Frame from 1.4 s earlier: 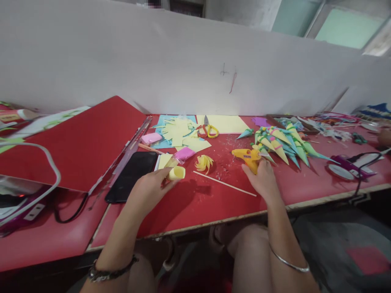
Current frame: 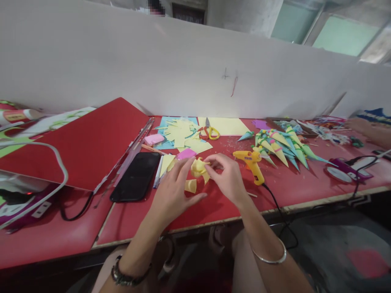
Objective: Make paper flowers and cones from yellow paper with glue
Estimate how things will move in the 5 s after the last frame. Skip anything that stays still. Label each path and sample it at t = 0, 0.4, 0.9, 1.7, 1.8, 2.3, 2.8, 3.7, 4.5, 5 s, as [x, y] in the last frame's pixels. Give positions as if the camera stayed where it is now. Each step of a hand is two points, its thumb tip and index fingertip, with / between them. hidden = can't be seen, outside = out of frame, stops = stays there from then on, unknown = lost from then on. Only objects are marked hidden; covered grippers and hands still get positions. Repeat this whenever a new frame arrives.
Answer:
yellow paper swirl flower: [199, 168] [188, 186] [186, 188] [189, 189] [188, 191] [187, 190] [188, 190] [195, 180] [197, 182] [205, 171]
left hand: [201, 189]/[194, 158] [196, 189]/[199, 180] [198, 192]/[195, 189] [195, 193]/[194, 188] [194, 193]/[191, 190] [196, 188]/[194, 187] [195, 189]/[191, 186] [196, 188]/[198, 181] [194, 178]/[195, 182] [192, 189]/[193, 173]
right hand: [206, 165]/[203, 164] [195, 182]/[190, 184] [185, 200]/[180, 182] [186, 196]/[180, 187] [186, 198]/[179, 189] [184, 197]/[179, 186] [183, 200]/[180, 191] [195, 187]/[190, 181] [192, 187]/[184, 177] [200, 177]/[198, 171]

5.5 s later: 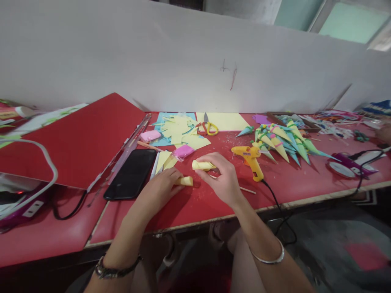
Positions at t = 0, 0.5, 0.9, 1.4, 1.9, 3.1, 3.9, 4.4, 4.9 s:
yellow paper cone: [185, 181] [183, 172] [184, 173] [182, 175] [181, 175] [181, 176] [179, 180] [182, 185] [182, 187]
yellow paper swirl flower: [203, 165] [202, 164] [199, 167] [198, 172] [193, 172] [193, 174] [190, 178] [187, 181] [184, 180]
left hand: [182, 184]/[183, 185] [183, 177]/[182, 176] [187, 180]/[187, 175] [182, 181]/[182, 180] [182, 182]/[184, 179] [183, 179]/[181, 176] [185, 181]/[185, 181] [195, 187]/[186, 190] [195, 188]/[196, 189]
right hand: [199, 169]/[198, 164] [200, 167]/[199, 160] [195, 171]/[197, 163] [190, 177]/[193, 171] [192, 177]/[186, 175] [188, 179]/[187, 182] [188, 182]/[181, 178] [178, 197]/[181, 164] [174, 197]/[177, 186]

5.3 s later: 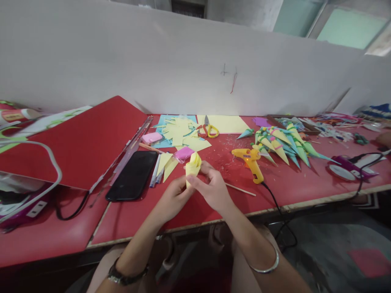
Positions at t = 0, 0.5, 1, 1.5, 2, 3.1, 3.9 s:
yellow paper cone: [191, 173] [194, 172] [193, 173] [195, 175] [194, 169] [173, 186] [172, 184]
yellow paper swirl flower: [195, 160] [200, 159] [195, 160] [199, 158] [202, 158] [170, 176] [161, 171]
left hand: [199, 182]/[196, 192] [197, 181]/[194, 187] [199, 187]/[197, 193] [198, 192]/[195, 202] [192, 182]/[191, 164] [190, 185]/[182, 185] [170, 176]/[173, 168]
right hand: [187, 178]/[186, 174] [192, 171]/[190, 170] [191, 173]/[192, 175] [194, 170]/[193, 172] [190, 174]/[188, 173] [171, 205]/[174, 218] [172, 201]/[177, 213]

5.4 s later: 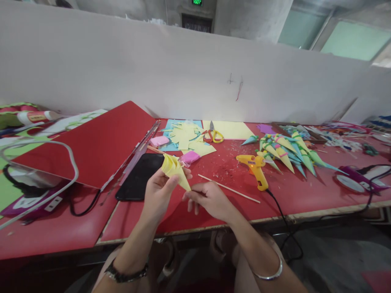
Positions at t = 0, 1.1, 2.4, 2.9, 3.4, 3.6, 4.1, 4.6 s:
yellow paper cone: [180, 177] [191, 208] [205, 194] [204, 191] [203, 188] [200, 186] [193, 185] [192, 181]
yellow paper swirl flower: [170, 164] [192, 203] [203, 213] [199, 207] [195, 200] [192, 197] [182, 193] [181, 182]
left hand: [178, 175]/[183, 167] [211, 204]/[209, 193] [200, 199]/[207, 192] [198, 193]/[203, 193] [195, 191]/[197, 192] [192, 186]/[194, 189] [184, 183]/[187, 185] [184, 184]/[189, 177]
right hand: [183, 193]/[185, 207] [191, 199]/[193, 204] [206, 179]/[202, 169] [206, 179]/[204, 177] [213, 180]/[208, 178] [210, 181]/[207, 177] [204, 183]/[203, 178] [200, 182]/[193, 175]

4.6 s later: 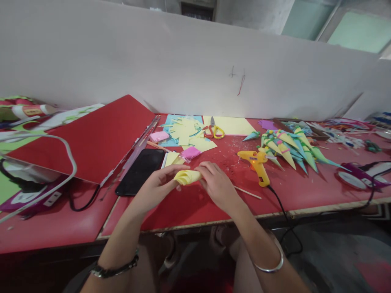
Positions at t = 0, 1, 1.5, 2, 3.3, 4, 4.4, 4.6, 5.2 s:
yellow paper cone: [192, 177] [193, 179] [191, 183] [182, 186] [173, 188] [192, 162] [208, 163] [208, 164] [213, 162]
yellow paper swirl flower: [181, 177] [180, 179] [192, 177] [173, 179] [157, 173] [187, 150] [205, 156] [203, 156] [209, 155]
left hand: [184, 180]/[189, 172] [183, 182]/[189, 182] [205, 181]/[205, 172] [194, 182]/[193, 173] [172, 169]/[171, 152] [156, 158]/[145, 145] [163, 159]/[154, 149] [168, 156]/[163, 149] [194, 157]/[191, 147]
right hand: [200, 178]/[193, 170] [197, 184]/[191, 178] [193, 192]/[184, 186] [185, 201]/[187, 207] [178, 200]/[182, 210] [196, 177]/[196, 189] [212, 174]/[215, 180] [213, 175]/[216, 181] [212, 172]/[214, 178]

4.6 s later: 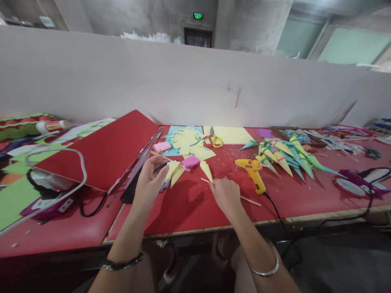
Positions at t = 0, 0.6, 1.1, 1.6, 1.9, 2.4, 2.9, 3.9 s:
bright pink clay packet: [190, 162] [196, 161] [191, 164] [185, 172] [183, 174] [183, 175] [172, 171] [187, 178]
left hand: [170, 165]/[165, 158] [194, 165]/[192, 156] [189, 151]/[190, 155] [189, 165]/[186, 168] [190, 168]/[187, 172] [191, 172]/[186, 175] [179, 163]/[176, 171] [201, 183]/[199, 168]
right hand: [213, 183]/[215, 189] [211, 179]/[213, 185] [202, 178]/[194, 175] [198, 181]/[193, 173] [193, 183]/[190, 176] [193, 186]/[191, 190] [208, 173]/[205, 172] [199, 181]/[193, 182]

